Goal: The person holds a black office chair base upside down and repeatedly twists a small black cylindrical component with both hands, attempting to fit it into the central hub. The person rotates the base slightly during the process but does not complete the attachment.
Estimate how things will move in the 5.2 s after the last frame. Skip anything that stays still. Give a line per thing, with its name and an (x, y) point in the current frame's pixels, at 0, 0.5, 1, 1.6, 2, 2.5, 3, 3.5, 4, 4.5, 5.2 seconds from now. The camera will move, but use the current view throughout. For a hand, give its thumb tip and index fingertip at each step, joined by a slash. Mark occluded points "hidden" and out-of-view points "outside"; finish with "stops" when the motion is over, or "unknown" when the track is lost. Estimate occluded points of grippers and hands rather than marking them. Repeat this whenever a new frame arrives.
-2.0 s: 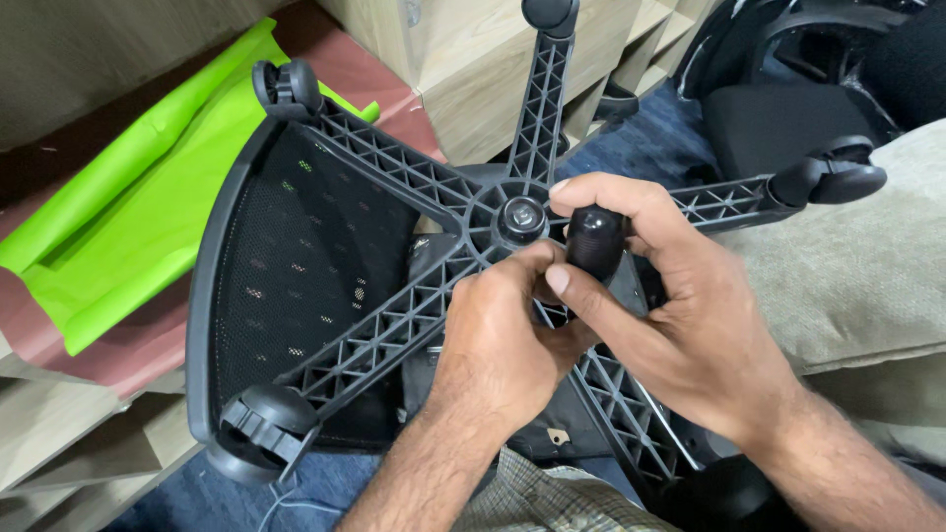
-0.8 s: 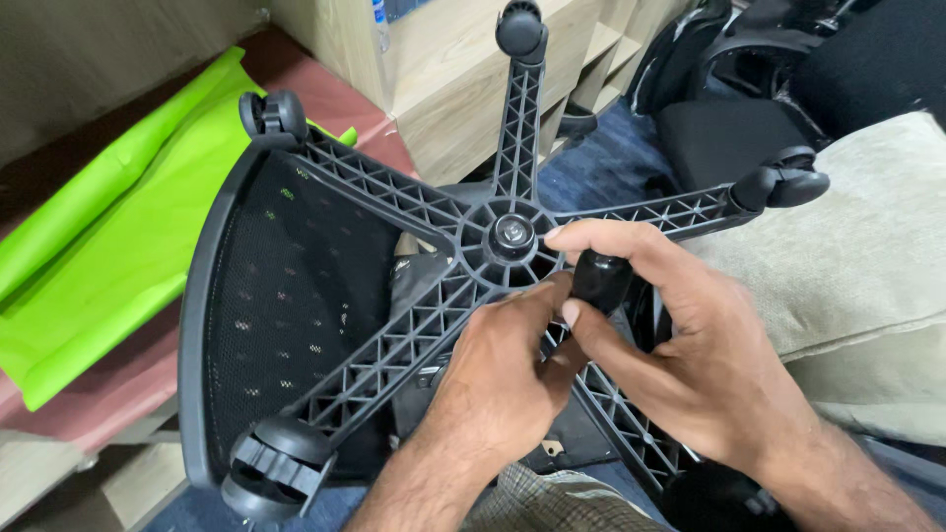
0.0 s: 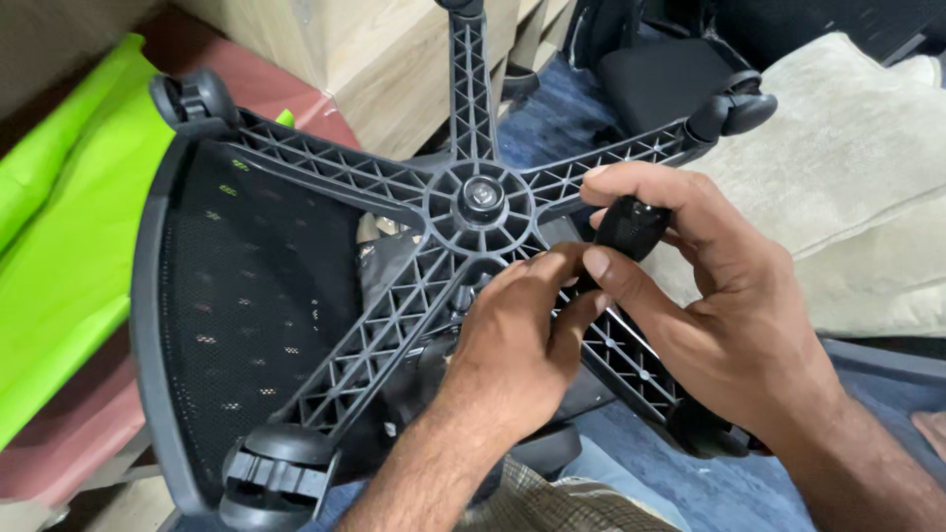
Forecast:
black-handled screwdriver: (624, 239) (587, 228) (595, 205) (588, 217) (603, 219) (609, 163) (597, 168) (566, 205) (559, 201) (577, 191) (562, 196)
left hand: (597, 299)/(590, 256) (595, 285)/(596, 228) (605, 277)/(580, 226) (585, 292)/(573, 265) (593, 288)/(568, 263) (606, 248)/(601, 207) (601, 249)/(586, 212) (585, 268)/(552, 226) (566, 270)/(554, 227) (571, 270)/(554, 225) (587, 273)/(562, 242)
right hand: (593, 270)/(593, 193) (583, 259)/(550, 167) (603, 230)/(567, 151) (585, 259)/(563, 179) (582, 255)/(581, 173) (597, 209)/(593, 96) (585, 210)/(574, 105) (558, 239)/(538, 161) (542, 239)/(528, 148) (550, 226)/(545, 134) (546, 228)/(531, 143)

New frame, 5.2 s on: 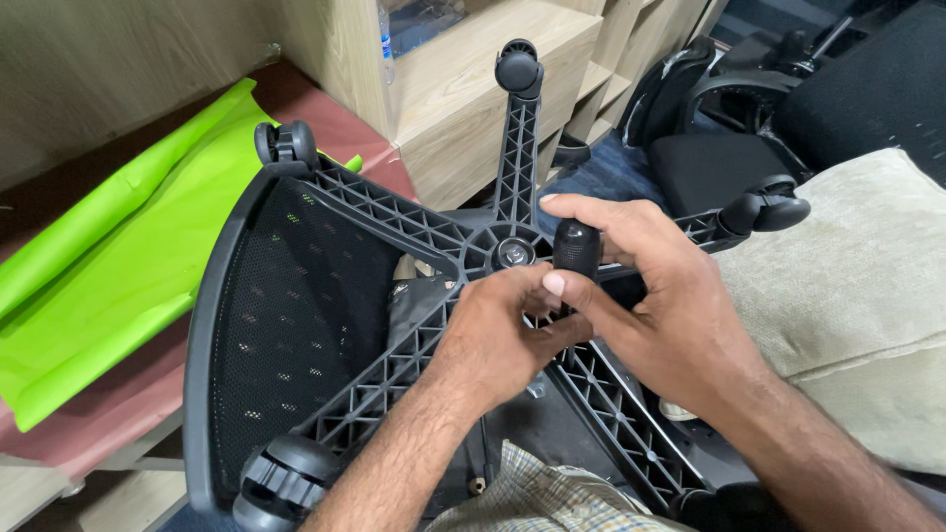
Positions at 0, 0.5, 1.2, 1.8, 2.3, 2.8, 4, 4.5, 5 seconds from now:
black-handled screwdriver: (575, 256) (604, 220) (616, 224) (610, 237) (613, 246) (616, 246) (596, 229) (608, 228) (607, 196)
left hand: (592, 331)/(573, 298) (599, 298)/(598, 258) (621, 297)/(613, 245) (595, 310)/(606, 266) (605, 314)/(621, 274) (593, 304)/(610, 269) (595, 287)/(591, 233) (590, 293)/(598, 257) (603, 276)/(576, 251)
right hand: (555, 282)/(550, 206) (579, 260)/(582, 153) (602, 257)/(609, 161) (593, 254)/(590, 194) (590, 267)/(588, 203) (593, 266)/(592, 201) (579, 256)/(578, 185) (589, 248)/(586, 177) (582, 232)/(589, 141)

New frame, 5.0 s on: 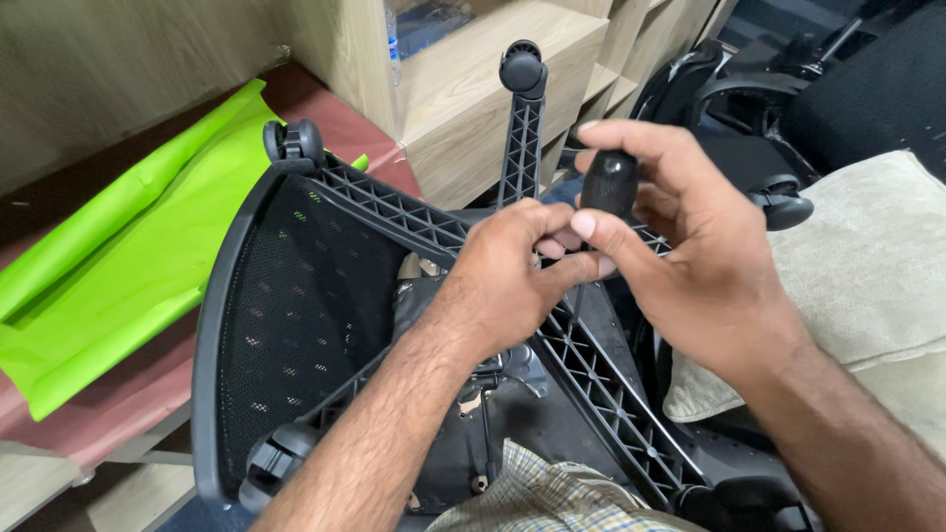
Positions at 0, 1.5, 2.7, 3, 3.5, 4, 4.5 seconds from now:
black-handled screwdriver: (608, 192) (572, 231) (589, 190) (584, 180) (574, 218) (562, 220) (568, 212)
left hand: (605, 272)/(578, 248) (579, 308)/(566, 257) (594, 269)/(567, 248) (587, 259)/(565, 229) (562, 285)/(545, 273) (556, 284)/(544, 271) (560, 270)/(545, 246)
right hand: (584, 226)/(590, 137) (549, 249)/(555, 191) (559, 221)/(568, 134) (560, 210)/(566, 126) (560, 235)/(555, 169) (554, 257)/(552, 169) (551, 242)/(557, 165)

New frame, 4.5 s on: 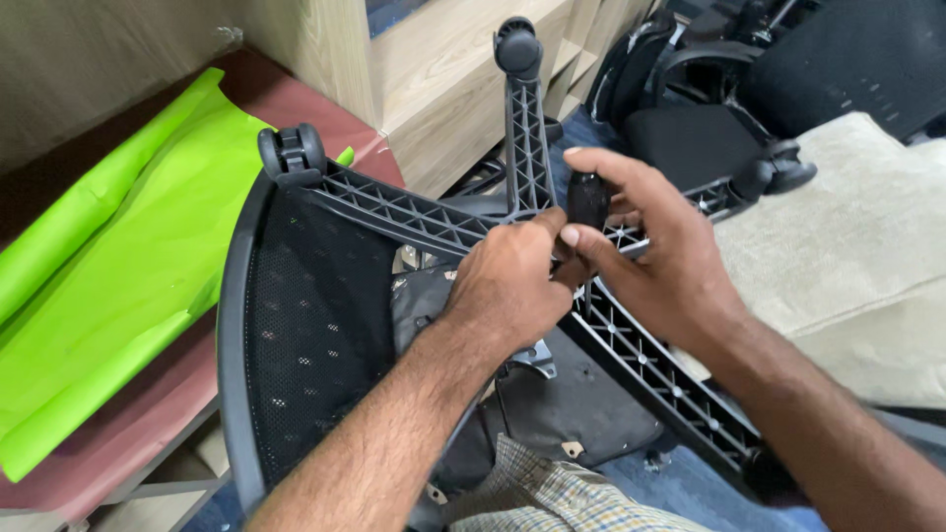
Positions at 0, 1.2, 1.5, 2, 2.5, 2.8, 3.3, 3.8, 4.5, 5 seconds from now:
black-handled screwdriver: (587, 207) (599, 195) (591, 203) (615, 201) (652, 169) (660, 169) (647, 199) (634, 203) (618, 215) (626, 221)
left hand: (580, 266)/(562, 242) (588, 258)/(579, 241) (579, 267)/(583, 240) (609, 266)/(592, 244) (636, 236)/(618, 205) (639, 239)/(625, 209) (624, 257)/(611, 234) (626, 266)/(614, 242) (605, 279)/(578, 253) (594, 281)/(581, 249)
right hand: (572, 239)/(576, 160) (583, 226)/(596, 138) (578, 227)/(578, 154) (617, 218)/(610, 155) (635, 195)/(657, 111) (642, 193)/(670, 114) (634, 220)/(642, 145) (635, 228)/(633, 165) (609, 241)/(617, 171) (604, 252)/(624, 173)

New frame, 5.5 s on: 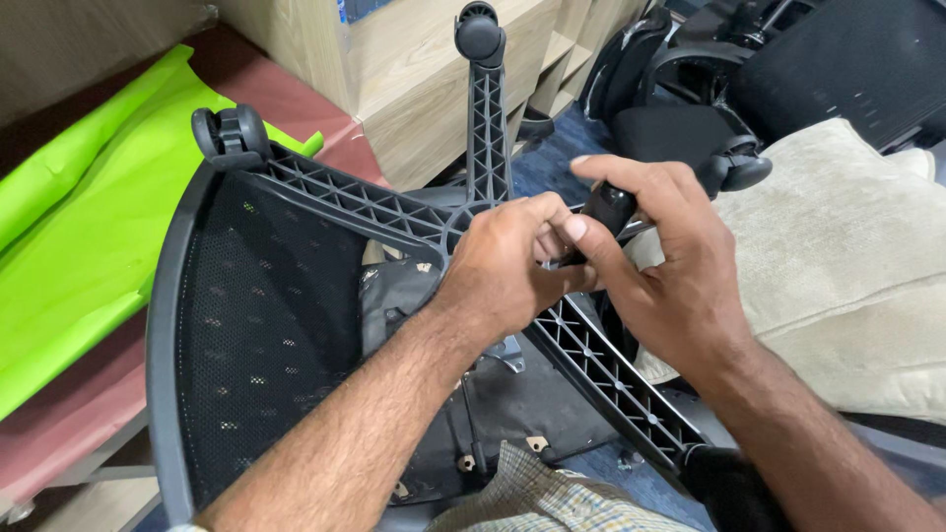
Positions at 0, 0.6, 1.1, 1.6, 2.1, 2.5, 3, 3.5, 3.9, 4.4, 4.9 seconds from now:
black-handled screwdriver: (605, 217) (600, 216) (583, 216) (580, 216) (603, 211) (610, 206) (600, 207) (597, 208) (592, 210) (591, 206) (598, 210)
left hand: (585, 282)/(558, 252) (583, 280)/(576, 246) (555, 271)/(550, 222) (562, 266)/(559, 213) (593, 260)/(587, 228) (586, 264)/(566, 238) (577, 267)/(560, 225) (584, 271)/(567, 240) (572, 278)/(572, 223) (579, 264)/(569, 227) (586, 282)/(577, 250)
right hand: (585, 227)/(590, 167) (589, 232)/(589, 163) (562, 228)/(565, 176) (561, 229)/(556, 170) (582, 226)/(591, 163) (580, 223)/(598, 153) (568, 229)/(583, 157) (568, 236)/(582, 148) (575, 239)/(570, 156) (570, 235)/(570, 154) (570, 238)/(581, 159)

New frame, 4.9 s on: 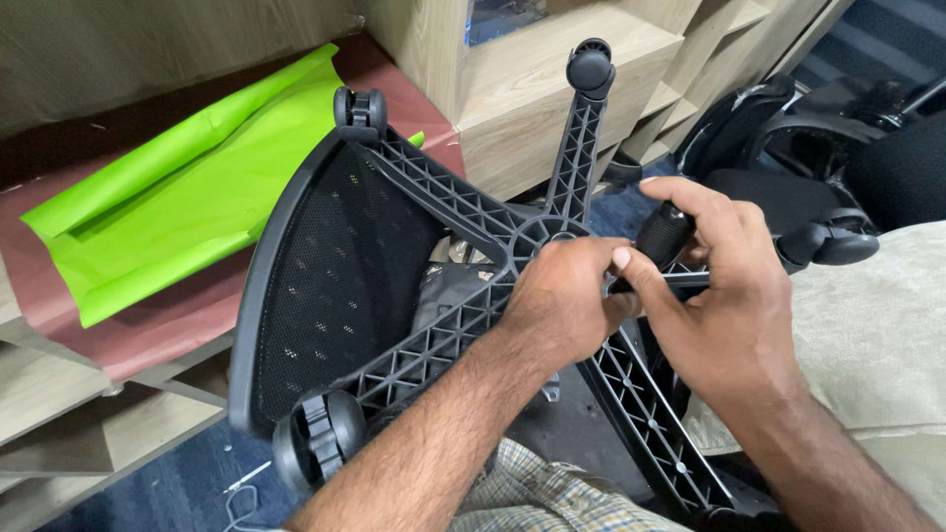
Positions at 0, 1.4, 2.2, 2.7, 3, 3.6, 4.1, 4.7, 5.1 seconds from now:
black-handled screwdriver: (661, 239) (660, 238) (647, 236) (643, 235) (648, 238) (648, 237) (659, 237) (674, 237) (721, 224)
black five-legged office chair base with casters: (556, 251) (556, 250) (549, 255) (552, 254) (553, 255) (554, 256) (549, 255) (549, 255) (537, 264)
left hand: (635, 307)/(632, 276) (622, 288)/(637, 236) (618, 287)/(625, 256) (622, 283)/(624, 253) (623, 292)/(622, 262) (625, 291)/(623, 256) (588, 279)/(612, 252) (472, 347)/(466, 274) (390, 421)/(426, 326)
right hand: (627, 259)/(653, 187) (628, 259)/(661, 179) (623, 262)/(658, 173) (625, 267)/(657, 165) (617, 269)/(658, 177) (620, 266)/(660, 171) (627, 275)/(683, 168) (637, 257)/(682, 185) (685, 231)/(702, 203)

